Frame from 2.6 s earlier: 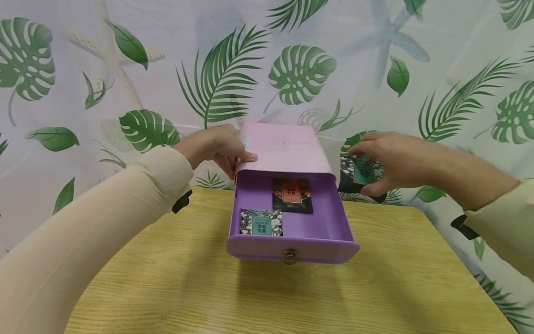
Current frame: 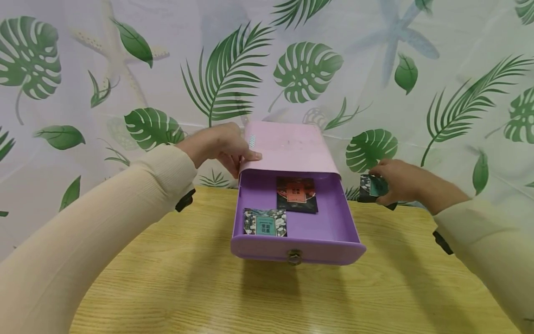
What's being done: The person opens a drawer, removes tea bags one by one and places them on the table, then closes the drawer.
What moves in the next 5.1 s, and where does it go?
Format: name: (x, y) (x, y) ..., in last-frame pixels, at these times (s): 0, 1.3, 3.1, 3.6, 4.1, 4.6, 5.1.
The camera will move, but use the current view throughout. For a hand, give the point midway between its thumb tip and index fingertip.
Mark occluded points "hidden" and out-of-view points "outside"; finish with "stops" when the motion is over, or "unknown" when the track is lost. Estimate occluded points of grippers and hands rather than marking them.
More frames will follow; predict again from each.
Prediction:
green floral tea bag: (375, 188) (370, 210) hidden (358, 216) stops
right hand: (372, 187) (369, 205) unknown

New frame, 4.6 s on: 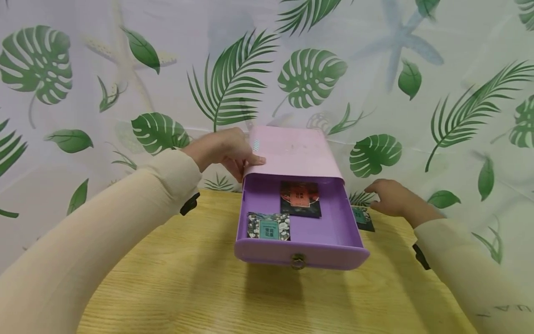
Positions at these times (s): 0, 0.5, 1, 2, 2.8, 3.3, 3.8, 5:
green floral tea bag: (269, 227) (269, 227) (269, 227) (269, 227) (266, 228) (267, 227) (269, 226) (287, 213)
right hand: (368, 195) (366, 171) (354, 156) (280, 218) (277, 220) (275, 223) (278, 222) (293, 206)

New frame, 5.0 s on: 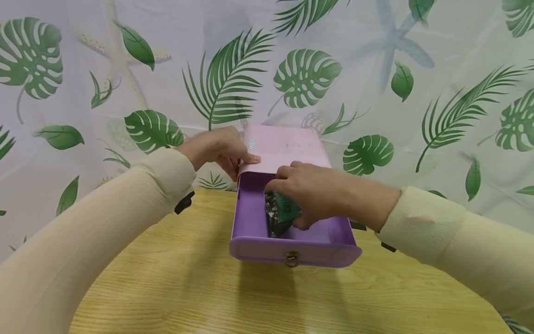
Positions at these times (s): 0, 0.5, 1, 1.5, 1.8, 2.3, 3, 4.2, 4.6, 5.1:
green floral tea bag: (282, 212) (296, 203) (308, 200) (319, 197) (330, 192) (351, 181) (363, 185) (381, 195) (388, 199) (390, 214)
right hand: (288, 205) (302, 198) (311, 196) (322, 192) (332, 188) (348, 181) (360, 186) (377, 195) (385, 199) (386, 211)

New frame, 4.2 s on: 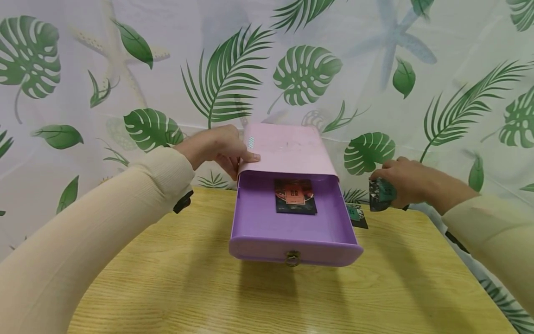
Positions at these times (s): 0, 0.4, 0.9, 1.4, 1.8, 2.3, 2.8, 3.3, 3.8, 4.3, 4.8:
green floral tea bag: (382, 193) (389, 197) (391, 212) (390, 226) (388, 234) (388, 233) (382, 224) (371, 216) (359, 214) stops
right hand: (379, 193) (386, 197) (387, 210) (388, 222) (387, 230) (388, 231) (384, 227) (368, 223) (356, 221) (360, 213) (363, 185)

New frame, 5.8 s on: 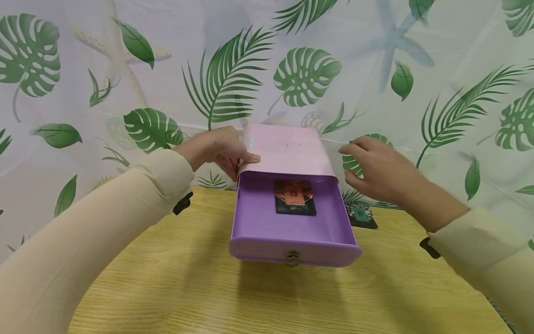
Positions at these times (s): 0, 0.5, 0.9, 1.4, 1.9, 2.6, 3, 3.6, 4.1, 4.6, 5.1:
red and black tea bag: (295, 197) (295, 197) (295, 197) (295, 197) (292, 197) (295, 202) (296, 204) (297, 202) (301, 198) (309, 195) (323, 182)
right hand: (344, 164) (319, 181) (304, 194) (299, 200) (297, 196) (302, 203) (302, 206) (301, 201) (312, 197) (322, 192) (335, 183)

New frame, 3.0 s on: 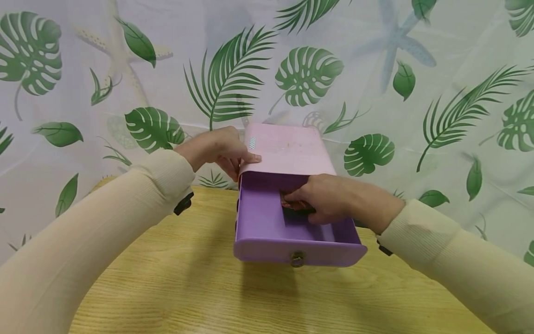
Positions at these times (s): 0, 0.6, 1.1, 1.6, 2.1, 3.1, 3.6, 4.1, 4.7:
red and black tea bag: (297, 204) (299, 202) (303, 198) (311, 194) (325, 182) (354, 169) (367, 165) (384, 168) (393, 177)
right hand: (304, 206) (302, 201) (313, 196) (323, 192) (337, 183) (364, 170) (377, 165) (392, 171) (404, 180)

